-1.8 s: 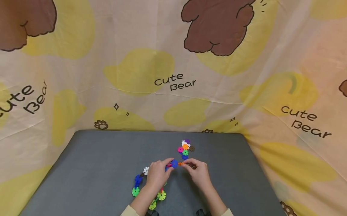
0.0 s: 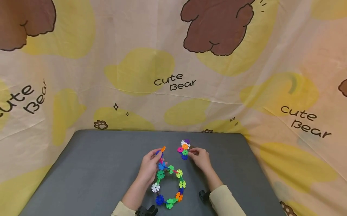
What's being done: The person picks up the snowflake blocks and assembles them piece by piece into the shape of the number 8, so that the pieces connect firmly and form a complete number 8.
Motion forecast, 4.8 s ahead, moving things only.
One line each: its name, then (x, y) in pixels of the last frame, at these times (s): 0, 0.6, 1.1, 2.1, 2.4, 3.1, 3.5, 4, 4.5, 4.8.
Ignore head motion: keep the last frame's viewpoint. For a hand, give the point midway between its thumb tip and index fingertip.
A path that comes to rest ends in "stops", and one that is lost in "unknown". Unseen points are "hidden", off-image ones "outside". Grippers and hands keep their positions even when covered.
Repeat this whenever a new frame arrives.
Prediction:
multicolored snowflake block assembly: (169, 184) (168, 178) (169, 178) (169, 177) (168, 177) (167, 178) stops
orange snowflake block: (163, 149) (168, 147) (170, 149) (174, 154) (174, 154) (167, 153) stops
green snowflake block: (185, 152) (184, 154) (185, 146) (179, 149) (178, 150) (172, 150) (169, 149) stops
blue snowflake block: (184, 157) (184, 157) (184, 157) (184, 157) (184, 157) (184, 157) (184, 157) (185, 157) (182, 152) (178, 148)
left hand: (160, 151) (165, 149) (168, 150) (172, 154) (172, 155) (171, 152) (167, 151) (166, 149) stops
right hand: (187, 153) (184, 155) (184, 147) (179, 150) (178, 151) (183, 146) (186, 153) (184, 158) (181, 151) (177, 147)

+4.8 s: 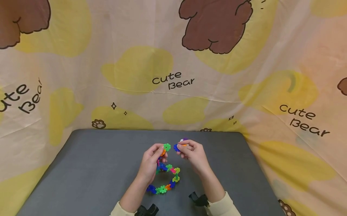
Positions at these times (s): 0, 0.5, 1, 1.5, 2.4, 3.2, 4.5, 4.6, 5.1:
multicolored snowflake block assembly: (164, 176) (164, 176) (164, 176) (165, 176) (172, 177) stops
orange snowflake block: (164, 153) (165, 154) hidden hidden (153, 155) (153, 156) hidden hidden hidden
green snowflake block: (167, 147) (168, 149) (170, 149) (172, 148) (153, 148) (153, 150) (158, 150) stops
blue snowflake block: (177, 148) (175, 149) (176, 149) (177, 150) (156, 145) (158, 146) (164, 146) stops
brown snowflake block: hidden hidden hidden hidden (190, 148) (192, 151) (170, 143) stops
left hand: (163, 148) (165, 149) (167, 149) (169, 150) (149, 150) (150, 150) (161, 148) (162, 148) (165, 150)
right hand: (175, 146) (174, 147) (174, 147) (175, 147) (190, 147) (190, 151) (168, 142) (169, 142) (171, 142)

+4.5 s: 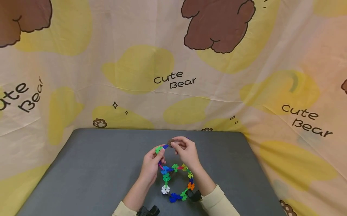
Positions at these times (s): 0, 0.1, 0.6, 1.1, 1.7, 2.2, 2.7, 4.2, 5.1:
multicolored snowflake block assembly: (175, 178) (175, 178) (175, 178) (177, 177) (181, 181) (178, 180) (179, 181) stops
green snowflake block: (159, 150) (159, 150) (161, 151) (165, 152) (164, 155) (159, 157) (158, 160) (159, 162) (161, 163)
blue snowflake block: (165, 146) (166, 147) (168, 148) (172, 149) (170, 151) (162, 152) (161, 153) (161, 156) hidden
brown snowflake block: (171, 143) (171, 143) (173, 143) (178, 145) (172, 147) (165, 146) (163, 148) (163, 150) (166, 152)
white snowflake block: hidden hidden hidden hidden hidden hidden (189, 146) (172, 149) (170, 152)
left hand: (163, 148) (163, 148) (166, 150) (170, 150) (168, 150) (158, 149) (158, 150) (160, 150) (162, 153)
right hand: (169, 142) (170, 142) (172, 142) (178, 145) (173, 146) (184, 143) (187, 146) (171, 150) (169, 153)

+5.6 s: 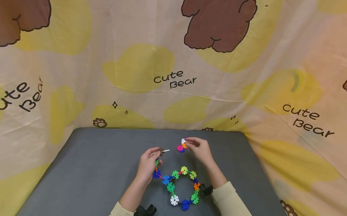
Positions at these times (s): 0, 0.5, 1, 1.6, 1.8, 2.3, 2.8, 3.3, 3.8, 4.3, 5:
orange snowflake block: (156, 169) (155, 170) (156, 171) (155, 171) (156, 171) (156, 171) (156, 171) (157, 172) (157, 172) (156, 172) (153, 177)
green snowflake block: (157, 163) (155, 165) (156, 166) (156, 166) (157, 166) (157, 166) (157, 166) (157, 167) (157, 168) (156, 168) (153, 171)
white snowflake block: (166, 151) (163, 151) (165, 152) (166, 153) (166, 153) (167, 153) (167, 153) (168, 154) (168, 154) (165, 154) (163, 157)
orange snowflake block: (184, 146) (185, 145) (186, 149) (192, 153) (189, 152) (178, 152) (174, 153) (172, 153) (171, 153) (169, 151) (166, 155)
left hand: (158, 151) (159, 152) (160, 153) stops
right hand: (183, 143) (185, 144) (184, 150) (188, 154) (186, 153) (175, 152) (172, 152) (170, 151) (171, 150) (183, 140) (177, 149)

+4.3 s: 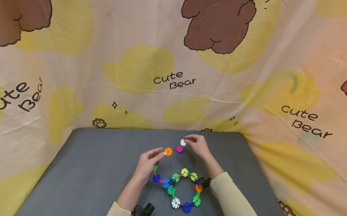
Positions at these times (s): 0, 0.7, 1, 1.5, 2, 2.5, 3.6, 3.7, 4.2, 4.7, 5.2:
orange snowflake block: (155, 173) (152, 177) (152, 179) (152, 177) (153, 178) (153, 179) (154, 181) (154, 181) (153, 181) (152, 181) (149, 181)
green snowflake block: (155, 168) (152, 172) (152, 173) (152, 174) (153, 174) (153, 174) (153, 175) (154, 175) (152, 176) (151, 176) (149, 176)
white snowflake block: (164, 154) (162, 157) (163, 159) (161, 158) (160, 157) (160, 157) (161, 158) (161, 158) (159, 159) hidden hidden
orange snowflake block: (168, 152) (165, 156) (166, 157) (164, 155) (163, 154) (165, 155) (164, 156) (165, 156) (162, 155) (160, 154) (157, 154)
pink snowflake block: (179, 149) (180, 149) (180, 151) (177, 151) (171, 155) (171, 156) (170, 157) (171, 157) (168, 156) (166, 157) (163, 156)
right hand: (183, 140) (176, 150) (177, 152) (174, 153) (169, 158) (168, 158) (170, 158) (170, 159) (173, 154) (179, 151) (182, 156)

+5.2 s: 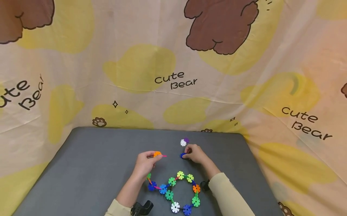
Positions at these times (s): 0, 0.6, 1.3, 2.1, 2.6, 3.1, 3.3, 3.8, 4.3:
multicolored snowflake block assembly: (174, 188) (173, 178) (178, 182) stops
orange snowflake block: (150, 181) (156, 183) (161, 189) (161, 189) (164, 189) (163, 190) stops
green snowflake block: (149, 176) (151, 179) (156, 185) (157, 185) (159, 185) (158, 187) stops
blue snowflake block: hidden (150, 173) (156, 179) (157, 179) (158, 178) (157, 180) stops
orange snowflake block: (157, 154) (157, 157) (160, 161) (162, 162) (161, 161) (160, 160) stops
pink snowflake block: (164, 156) (161, 156) (167, 162) (169, 162) (169, 161) (167, 161) (167, 162) stops
blue snowflake block: (183, 155) (179, 153) (171, 161) (174, 161) (173, 159) (171, 159) stops
left hand: (158, 155) (155, 154) (164, 162) (167, 162) (167, 161) (165, 158) (165, 160) stops
right hand: (182, 156) (178, 153) (170, 159) (172, 160) (171, 157) (181, 146) (182, 143) (180, 142) (182, 147)

